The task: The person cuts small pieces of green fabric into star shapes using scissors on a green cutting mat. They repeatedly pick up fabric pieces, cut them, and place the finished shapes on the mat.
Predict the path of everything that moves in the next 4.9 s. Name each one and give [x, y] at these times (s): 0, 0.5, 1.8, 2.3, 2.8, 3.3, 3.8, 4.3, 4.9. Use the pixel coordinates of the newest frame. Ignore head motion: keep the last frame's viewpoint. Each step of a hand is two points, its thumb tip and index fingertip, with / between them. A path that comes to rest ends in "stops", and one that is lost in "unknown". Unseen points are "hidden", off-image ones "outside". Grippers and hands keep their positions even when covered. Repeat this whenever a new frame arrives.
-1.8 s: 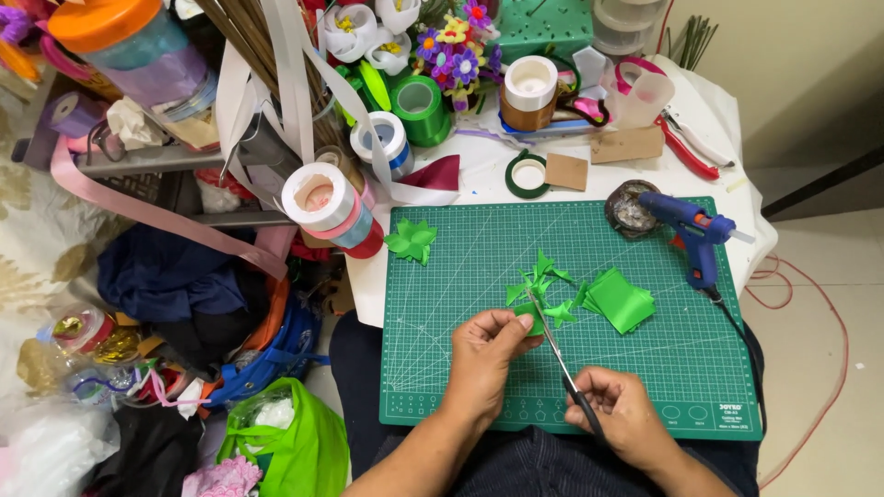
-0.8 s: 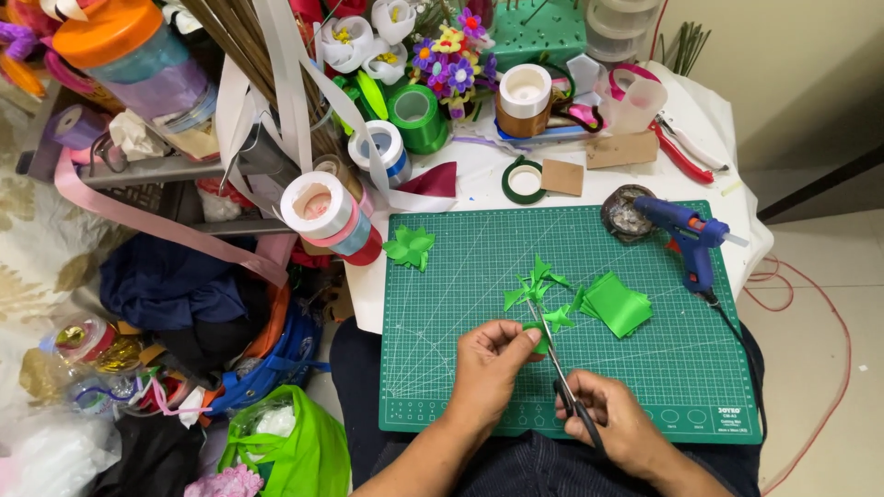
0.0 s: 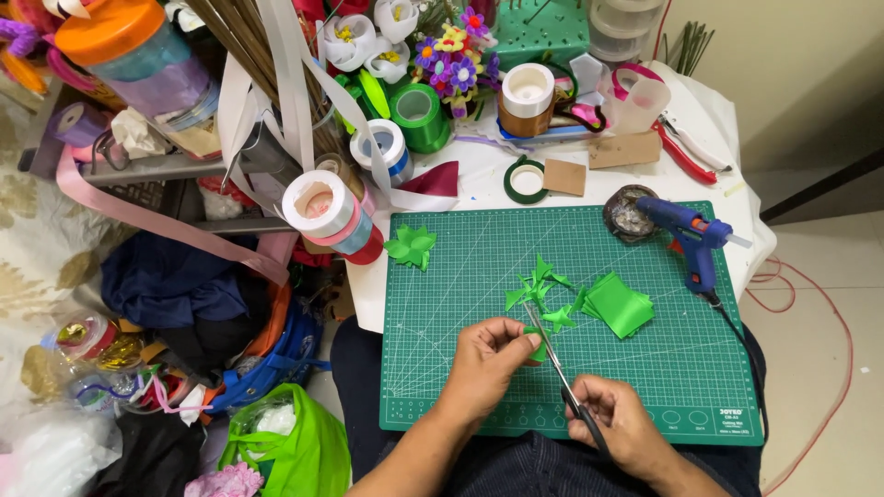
black-handled scissors: [565, 382] [564, 384] [562, 371] [562, 364] [562, 364] [572, 372] [574, 370] [561, 383] [561, 372]
green fabric star piece: [536, 345] [531, 346] [522, 340] [550, 386] [556, 339] [540, 327] [498, 309] [538, 331] [510, 298]
left hand: [537, 336]/[534, 346] [533, 337]/[527, 347] [523, 342]/[523, 336] [546, 385]/[553, 379] [556, 362]/[550, 336] [535, 334]/[535, 339] [494, 314]/[494, 319] [537, 337]/[531, 342] [504, 306]/[508, 310]
right hand: [563, 425]/[572, 420] [562, 429]/[580, 423] [573, 397]/[564, 387] [557, 389]/[552, 392] [568, 346]/[569, 355] [563, 357]/[558, 358] [591, 398]/[608, 392] [568, 394]/[563, 393] [557, 419]/[562, 403]

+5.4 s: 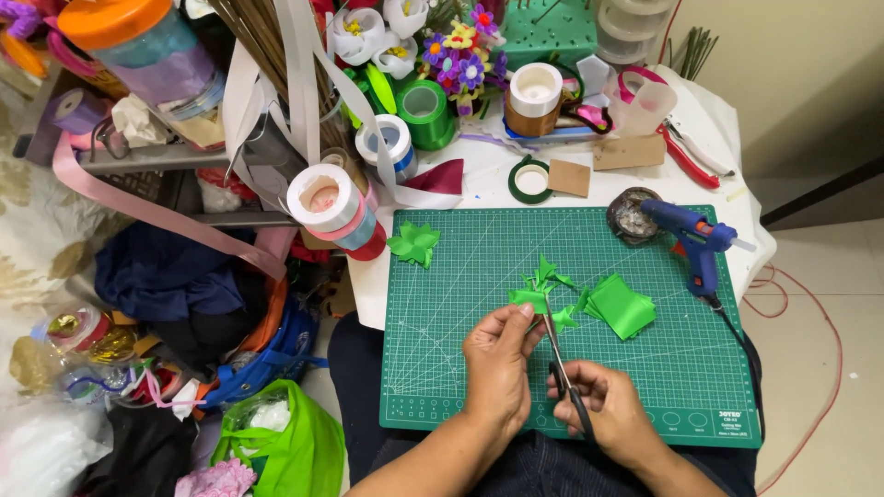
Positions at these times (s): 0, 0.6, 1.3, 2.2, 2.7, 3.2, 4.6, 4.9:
green fabric star piece: [528, 301] [537, 309] [534, 308] [542, 320] [542, 323] [539, 324] [539, 332] [540, 332]
left hand: [527, 309]/[528, 313] [538, 314]/[534, 321] [535, 315]/[533, 320] [542, 319]/[542, 325] [543, 319]/[540, 327] [541, 324]/[537, 329] stops
right hand: [552, 409]/[548, 383] [552, 400]/[552, 379] [551, 402]/[562, 390] [555, 412]/[563, 395] [558, 410]/[572, 400] [560, 415]/[577, 406] stops

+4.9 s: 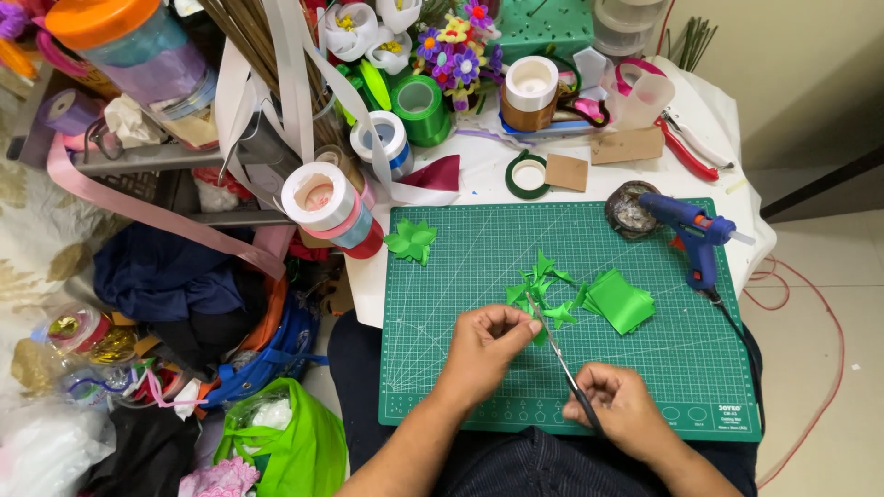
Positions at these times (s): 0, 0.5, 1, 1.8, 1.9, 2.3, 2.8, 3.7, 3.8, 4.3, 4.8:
black-handled scissors: [566, 370] [561, 372] [579, 383] stops
green fabric star piece: [539, 329] [520, 314] [548, 329] [554, 334] [553, 335] [553, 344] [409, 239] [415, 238] stops
green fabric square: [620, 301] [620, 301] [620, 301] [620, 301] [620, 301] [620, 301] [620, 291] [618, 294] [617, 294] [619, 296] [573, 325]
left hand: [537, 323]/[539, 327] [507, 299]/[519, 319] [534, 318]/[552, 332] [544, 335]/[545, 321] [544, 335]/[546, 319] [548, 342]/[549, 324] [405, 249]/[398, 242] [391, 244]/[384, 237] [384, 252]/[376, 242] [549, 346]/[556, 339] [578, 360]/[566, 312]
right hand: [559, 409]/[578, 405] [584, 411]/[586, 367] [554, 359]/[566, 328] [577, 330]/[564, 339] [579, 325]/[560, 333] [562, 345]/[565, 343] [610, 322]/[605, 315] [618, 324]/[617, 311] [622, 323]/[621, 313] [652, 309]/[646, 301] [586, 359]/[582, 344]

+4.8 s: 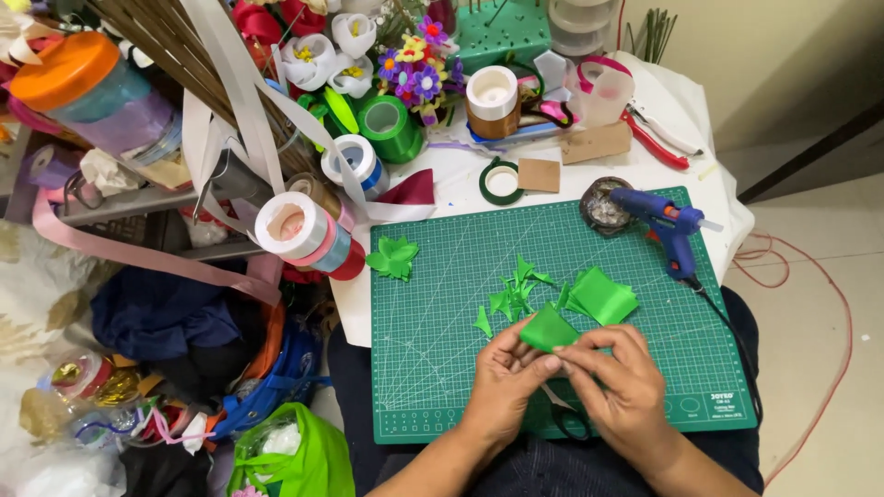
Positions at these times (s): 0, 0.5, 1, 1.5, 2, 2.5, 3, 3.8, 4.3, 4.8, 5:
green fabric square: [548, 330] [532, 340] [535, 346] [544, 355] [542, 357] [546, 352] [545, 359] [550, 366] [549, 367] [547, 363] [547, 360]
left hand: [560, 363]/[546, 315] [544, 350]/[539, 324] [542, 354]/[513, 303] [542, 357]/[505, 302] [536, 354]/[496, 301] [536, 357]/[506, 305] [533, 357]/[527, 324] [530, 359]/[541, 354] [532, 359]/[542, 352] [528, 347]/[531, 327] [546, 364]/[529, 325]
right hand: [564, 363]/[559, 348] [556, 352]/[557, 340] [555, 350]/[548, 341] [557, 349]/[552, 345] [554, 354]/[552, 346] [558, 350]/[556, 344] [555, 354]/[552, 343] [560, 343]/[549, 347] [551, 355]/[549, 350] stops

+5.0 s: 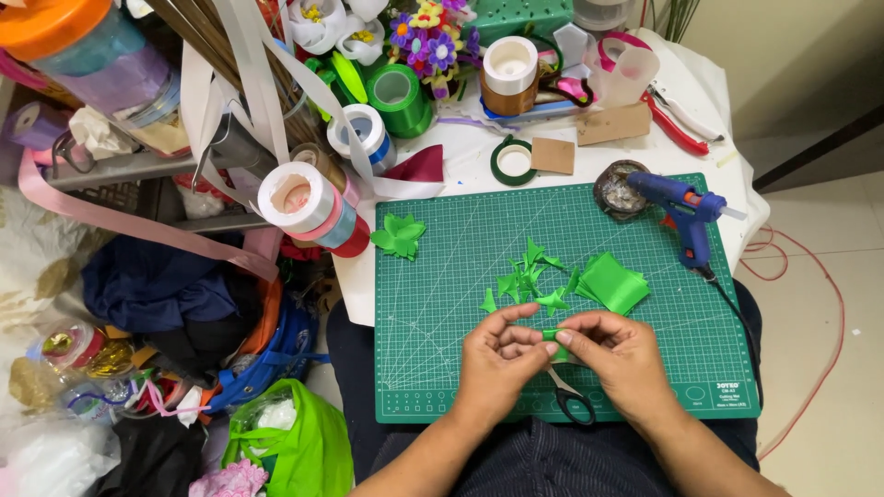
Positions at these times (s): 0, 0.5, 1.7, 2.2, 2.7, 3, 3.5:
black-handled scissors: [561, 385] [561, 385] [561, 385] [561, 385] [545, 365] [565, 368] [575, 364]
green fabric square: [555, 344] [560, 363] [556, 342] [551, 406] [497, 313] [487, 306] [518, 324]
left hand: [555, 347]/[538, 308] [560, 356]/[537, 294] [551, 350]/[554, 313] [546, 402]/[556, 321] [492, 313]/[464, 270] [482, 303]/[457, 269] [510, 321]/[484, 272]
right hand: [560, 339]/[561, 329] [555, 341]/[552, 346] [560, 339]/[568, 353] [562, 403]/[574, 407] [584, 406]/[595, 356] [602, 402]/[611, 368] [571, 395]/[570, 386]

